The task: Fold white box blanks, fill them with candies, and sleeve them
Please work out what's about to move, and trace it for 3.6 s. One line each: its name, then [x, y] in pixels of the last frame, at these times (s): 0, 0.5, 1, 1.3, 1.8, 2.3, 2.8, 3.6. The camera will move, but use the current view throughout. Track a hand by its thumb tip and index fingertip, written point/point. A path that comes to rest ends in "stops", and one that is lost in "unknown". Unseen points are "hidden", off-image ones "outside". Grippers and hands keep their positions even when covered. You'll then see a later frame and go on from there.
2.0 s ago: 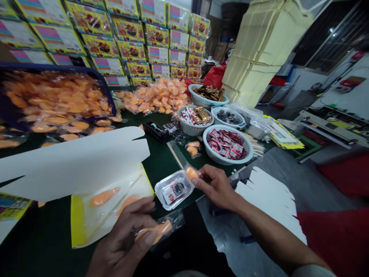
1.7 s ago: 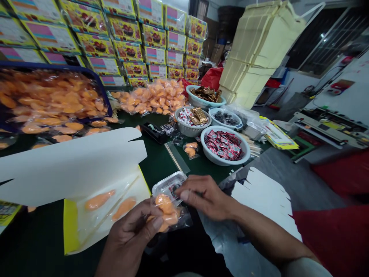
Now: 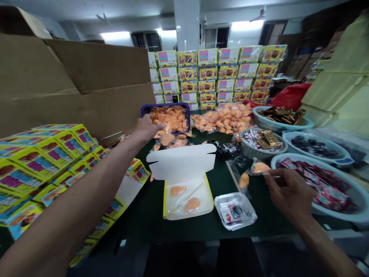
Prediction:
small foil tray with sachets: [235, 211] [235, 211] [235, 211] [235, 211] [235, 211] [235, 211] [231, 203] [238, 219]
wrapped orange candy: [228, 208] [237, 196] [235, 227] [242, 224] [244, 239] [237, 208] [234, 204] [239, 221]
wrapped orange candy: [261, 168] [253, 178] [258, 185] stops
left hand: [164, 126]/[156, 117] [259, 206]/[244, 188] [240, 220]/[244, 220] [242, 217]/[248, 216] [241, 235]/[236, 232] [235, 235]/[239, 221] [235, 226]/[243, 212] [233, 256]/[237, 237]
right hand: [266, 172]/[269, 172] [270, 189]/[270, 188] [269, 195]/[270, 193] [254, 246]/[252, 232] [258, 240]/[258, 233] [242, 204]/[246, 198] [244, 210]/[242, 207] [255, 239]/[240, 214]

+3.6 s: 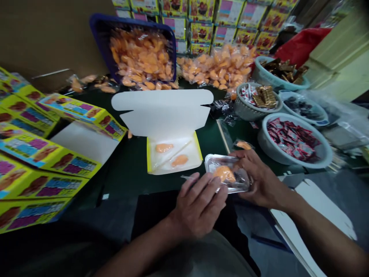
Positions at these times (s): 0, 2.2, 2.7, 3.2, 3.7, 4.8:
small foil tray with sachets: [227, 174] [171, 152] stops
wrapped orange candy: [224, 175] [170, 156] stops
gold foil packet: hidden hidden [263, 88] [233, 132] [179, 185] [171, 150]
right hand: [237, 188]/[228, 170] [262, 142]/[259, 142] [255, 97]/[259, 96] [244, 133]/[238, 134] [186, 196]/[179, 185] [177, 156]/[173, 148]

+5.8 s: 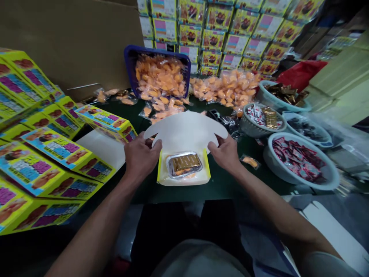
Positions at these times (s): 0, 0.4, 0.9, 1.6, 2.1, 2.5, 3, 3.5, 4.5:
yellow printed candy box with white interior: [184, 155] [183, 167] [185, 171] [184, 171] [188, 197] [193, 167] [193, 168] [194, 164] [194, 163]
left hand: [159, 141]/[155, 140] [161, 168]/[163, 156] [151, 175]/[162, 164] [184, 181]/[187, 161] [169, 212]/[185, 198] [182, 176]/[192, 153] [189, 175]/[191, 154] [191, 166]/[198, 151] [191, 165]/[199, 149]

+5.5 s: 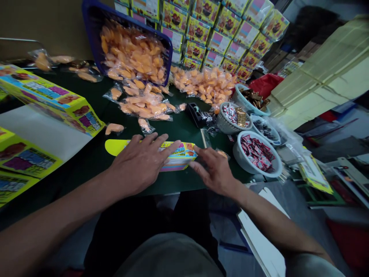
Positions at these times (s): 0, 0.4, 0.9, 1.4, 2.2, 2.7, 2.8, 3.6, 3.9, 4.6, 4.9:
yellow printed candy box with white interior: [167, 155] [168, 154] [167, 156] [161, 158] [170, 157] [163, 160] [163, 160] [162, 158] [164, 159] [162, 160] [161, 159]
left hand: [165, 158]/[179, 143] [173, 158]/[192, 147] [178, 163]/[191, 146] [178, 161]/[189, 145] [167, 162]/[170, 143] [117, 165]/[139, 137] [111, 160]/[125, 146] [128, 149]/[127, 147] [124, 172]/[133, 149] [136, 171]/[139, 151] [142, 164]/[155, 148]
right hand: [192, 164]/[192, 149] [200, 160]/[196, 146] [199, 152]/[193, 145] [195, 156]/[196, 136] [184, 162]/[182, 145] [181, 164]/[183, 146] [181, 164]/[183, 146] [179, 163]/[181, 145] [179, 164]/[181, 145] [181, 164]/[174, 151] [182, 160]/[171, 148]

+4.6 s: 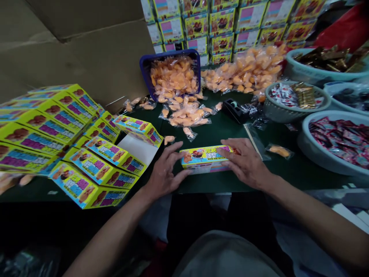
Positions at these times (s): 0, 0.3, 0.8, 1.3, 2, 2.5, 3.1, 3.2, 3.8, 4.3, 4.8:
yellow printed candy box with white interior: [208, 159] [206, 159] [208, 151] [210, 149] [211, 149] [212, 148] [213, 149] [212, 148] [209, 149] [207, 149] [211, 148]
piece of clear tape: hidden hidden hidden hidden hidden [245, 116] [245, 126] [232, 138] [211, 152] stops
left hand: [189, 170]/[188, 154] [192, 164]/[200, 149] [199, 153]/[207, 142] [195, 155]/[209, 145] [195, 156]/[208, 144] [199, 155]/[208, 143] [208, 154]/[212, 144] [210, 155]/[212, 146] [209, 154]/[211, 148] [206, 154]/[210, 144] [208, 156]/[211, 150]
right hand: [226, 162]/[217, 150] [226, 158]/[214, 148] [220, 150]/[211, 140] [244, 100]/[245, 105] [246, 103]/[245, 106] [245, 108]/[244, 111] [246, 126]/[246, 129] [236, 136]/[237, 138] [207, 151]/[217, 153] [205, 154]/[221, 145] [210, 155]/[226, 152]

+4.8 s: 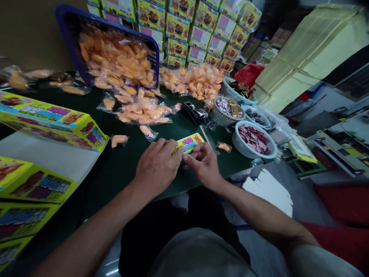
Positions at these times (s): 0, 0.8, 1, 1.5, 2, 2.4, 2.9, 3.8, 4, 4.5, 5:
yellow printed candy box with white interior: [182, 148] [179, 152] [178, 152] [179, 155] [189, 180] [185, 180] [186, 174] [194, 163] [183, 163] [184, 164] [183, 168]
left hand: [179, 157]/[181, 151] [165, 168]/[164, 147] [163, 166]/[166, 150] [176, 177]/[164, 147] [162, 221]/[180, 191] [172, 187]/[154, 165] [178, 174]/[166, 164] [169, 186]/[156, 176] [164, 191]/[159, 183] [161, 194]/[162, 187] [164, 196]/[165, 190]
right hand: [184, 156]/[195, 152] [202, 138]/[199, 130] [198, 138]/[193, 132] [199, 138]/[194, 132] [212, 182]/[208, 167] [208, 171]/[204, 161] [219, 166]/[217, 161] [205, 177]/[204, 159] [194, 170]/[192, 157] [200, 180]/[194, 156] [197, 178]/[195, 160]

